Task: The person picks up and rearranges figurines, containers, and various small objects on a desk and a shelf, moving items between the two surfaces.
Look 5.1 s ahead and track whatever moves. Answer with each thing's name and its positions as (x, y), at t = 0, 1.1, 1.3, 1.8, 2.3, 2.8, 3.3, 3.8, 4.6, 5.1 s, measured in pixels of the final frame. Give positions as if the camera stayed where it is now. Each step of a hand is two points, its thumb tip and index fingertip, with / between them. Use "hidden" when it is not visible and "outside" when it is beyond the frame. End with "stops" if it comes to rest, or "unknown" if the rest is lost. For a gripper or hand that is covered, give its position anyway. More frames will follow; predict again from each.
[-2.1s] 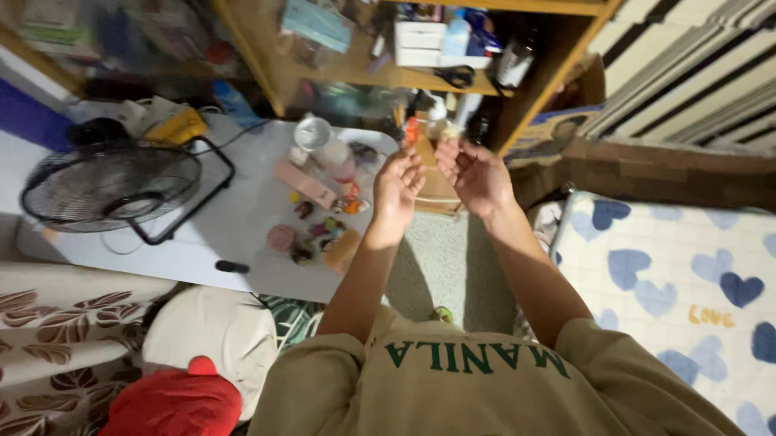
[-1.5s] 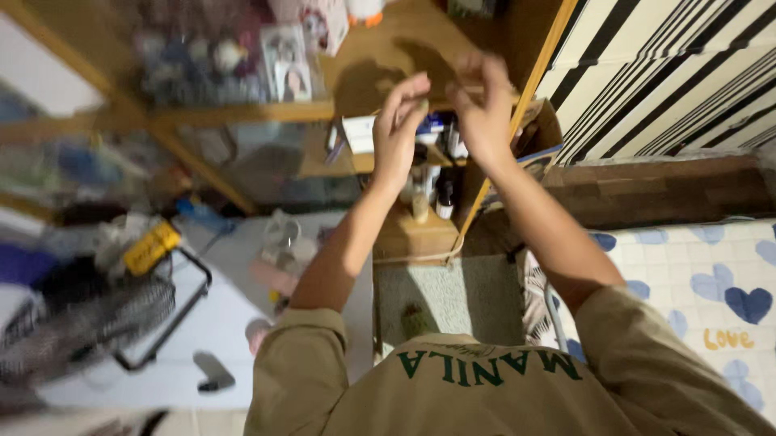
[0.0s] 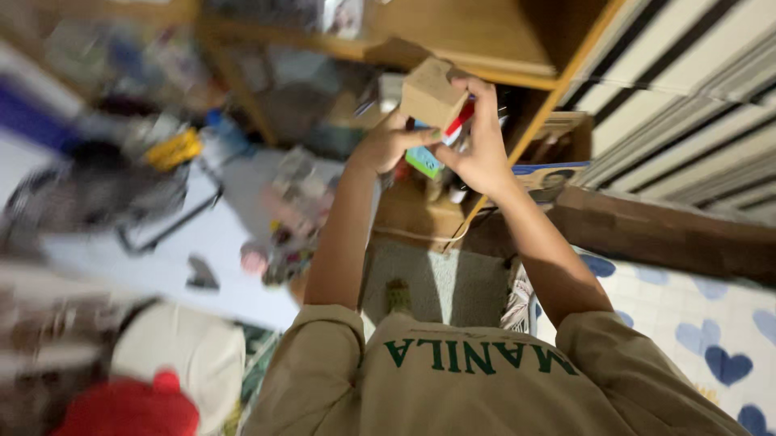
small red and teal box: (440, 139) (216, 207) (226, 201) (232, 199) (230, 196) (213, 188) stops
tan cardboard box: (433, 93) (243, 180) (231, 182) (238, 170) (243, 181) (235, 171) stops
left hand: (436, 134)/(432, 88) (244, 215)/(197, 200) (244, 210)/(206, 195) (244, 209)/(211, 195) (246, 207)/(213, 184) (282, 126)/(261, 95) (412, 36)/outside outside outside outside
right hand: (439, 144)/(458, 79) (254, 192)/(258, 165) (225, 194)/(218, 183) (240, 185)/(244, 162) (251, 184)/(248, 163) (282, 111)/(278, 98) (427, 10)/outside outside outside outside

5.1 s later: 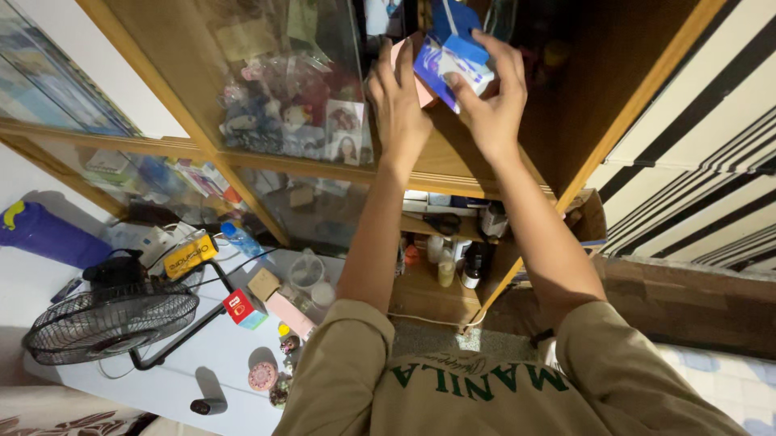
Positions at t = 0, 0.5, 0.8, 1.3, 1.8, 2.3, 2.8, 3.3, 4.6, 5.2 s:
pink cube box: (410, 73) (433, 100) (402, 167) (273, 283) (216, 340) (230, 344) (225, 338) stops
blue and purple-white box stack: (455, 57) (496, 126) (456, 195) (246, 299) (202, 340) (218, 342) (251, 333) (243, 333) (264, 297) (264, 297)
portrait photo cards: (346, 133) (346, 133) (346, 133) (346, 133) (346, 133) (346, 133) (346, 133) (346, 133) (346, 133) (361, 103)
left hand: (425, 111)/(406, 46) (456, 144)/(442, 86) (447, 198)/(395, 148) (302, 301)/(253, 276) (232, 355)/(187, 346) (237, 350)/(207, 347) (263, 329)/(262, 329) (275, 340)/(247, 337) (421, 143)/(409, 117) (382, 140)/(377, 135)
right hand: (451, 80)/(475, 37) (484, 156)/(521, 120) (464, 203)/(500, 163) (312, 283)/(304, 250) (251, 331)/(245, 306) (258, 342)/(254, 317) (269, 349)/(269, 323) (282, 347)/(261, 319) (417, 114)/(421, 89) (368, 118)/(364, 100)

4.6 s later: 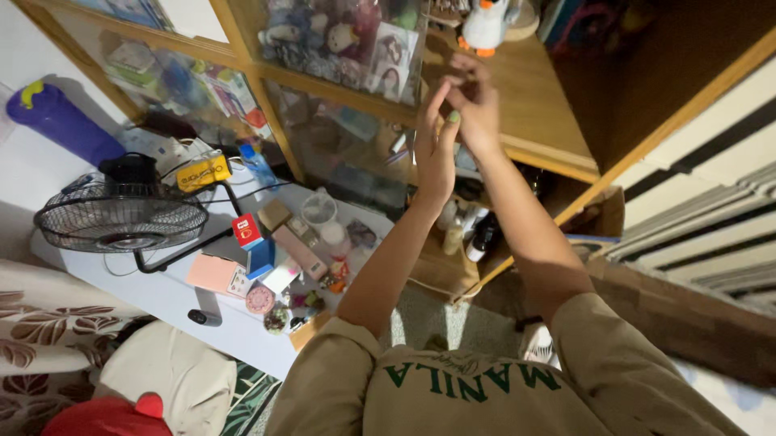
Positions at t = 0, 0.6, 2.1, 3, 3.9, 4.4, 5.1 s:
portrait photo cards: (390, 63) (398, 61) (427, 24) (521, 2) outside outside outside
white penguin figurine: (484, 24) (484, 24) (455, 52) (512, 57) (486, 41) (488, 31) (477, 37)
colorful bottle with yellow cap: (634, 21) (634, 21) (634, 21) hidden (539, 30) (523, 6) (506, 13)
small pink photo frame: (587, 27) (587, 27) (587, 27) (587, 27) (565, 17) (556, 12) (543, 29)
left hand: (452, 122)/(445, 89) (409, 110)/(405, 103) (424, 47)/(426, 41) (505, 21)/(506, 22) (467, 21)/(480, 23) (464, 19)/(483, 13) (453, 21)/(471, 16)
right hand: (453, 88)/(463, 60) (398, 82)/(397, 61) (460, 55)/(474, 37) (557, 33)/outside (535, 33)/(559, 13) (556, 9)/outside (540, 30)/(550, 26)

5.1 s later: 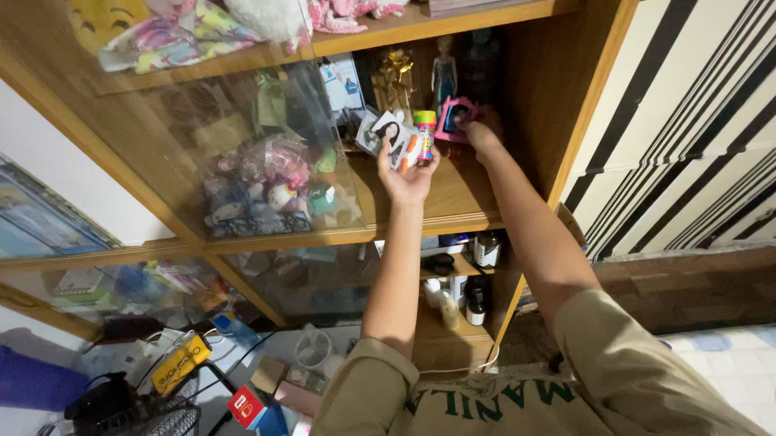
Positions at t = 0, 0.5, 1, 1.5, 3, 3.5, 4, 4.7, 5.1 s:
portrait photo cards: (384, 133) (389, 131) (380, 132) (369, 139) (390, 368) outside outside outside outside
white penguin figurine: (409, 147) (413, 144) (404, 143) (393, 148) (417, 370) outside outside outside outside
colorful bottle with yellow cap: (424, 137) (434, 137) (424, 134) (417, 137) (445, 336) outside hidden hidden hidden
small pink photo frame: (458, 120) (461, 106) (422, 111) (412, 113) (425, 288) (361, 396) (325, 421) (330, 413) (330, 403)
left hand: (384, 143)/(397, 132) (388, 141)/(408, 131) (378, 141)/(397, 129) (369, 148)/(388, 133) (385, 367)/(410, 338) outside outside outside outside
right hand: (456, 117)/(463, 111) (457, 108)/(474, 96) (443, 112)/(431, 111) (436, 152)/(440, 147) (427, 296)/(422, 293) (362, 400)/(365, 404) (320, 427)/(328, 420) (337, 428)/(331, 408) (333, 417)/(323, 402)

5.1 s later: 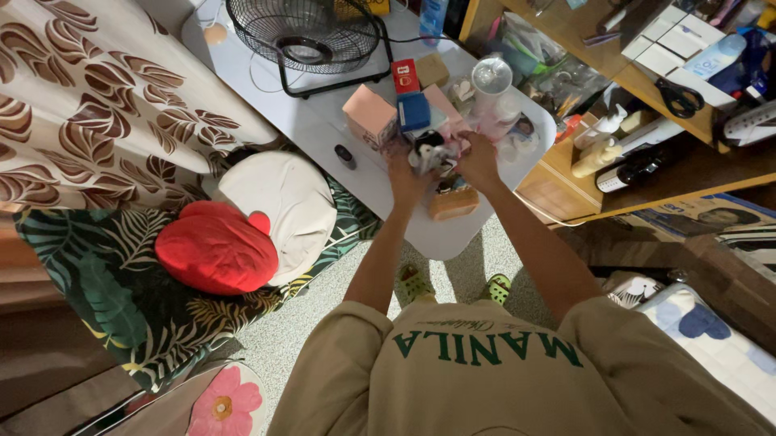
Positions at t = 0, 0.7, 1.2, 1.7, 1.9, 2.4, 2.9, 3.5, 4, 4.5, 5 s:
portrait photo cards: (429, 150) (450, 157) (450, 157) hidden hidden hidden hidden hidden hidden hidden hidden
small pink photo frame: (461, 145) (479, 148) hidden hidden hidden hidden hidden hidden hidden hidden hidden
left hand: (439, 169)/(414, 147) (435, 169)/(413, 141) (513, 136)/(496, 101) outside outside outside outside outside outside outside outside
right hand: (460, 158)/(459, 140) (467, 152)/(472, 132) (544, 134)/(558, 108) outside outside outside outside outside outside outside outside

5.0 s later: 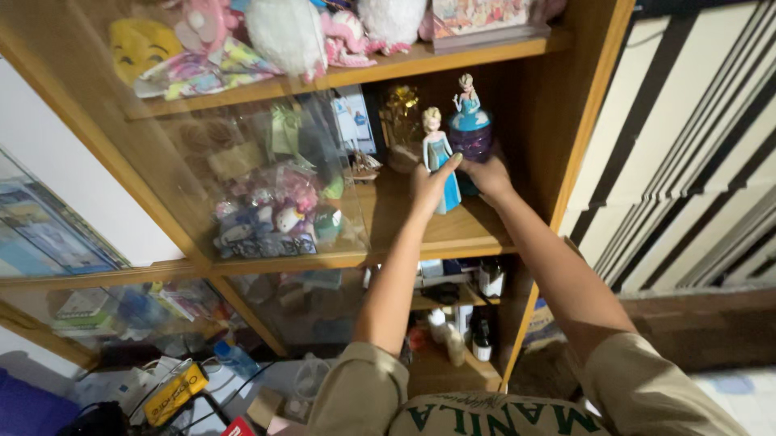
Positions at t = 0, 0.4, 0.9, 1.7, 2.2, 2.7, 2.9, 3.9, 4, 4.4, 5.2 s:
Elsa doll in blue dress: (439, 160) (437, 200) (434, 321) outside outside outside outside outside outside stops
purple and blue Elsa tumbler: (472, 131) (487, 179) (502, 267) (408, 420) outside outside outside outside outside stops
left hand: (457, 158)/(451, 167) (458, 200)/(457, 204) (448, 310)/(440, 304) outside outside outside outside outside outside outside (449, 354)/(445, 333)
right hand: (458, 159)/(465, 147) (466, 208)/(482, 171) (482, 295)/(480, 255) outside/(399, 407) outside outside outside outside outside outside (511, 323)/(488, 303)

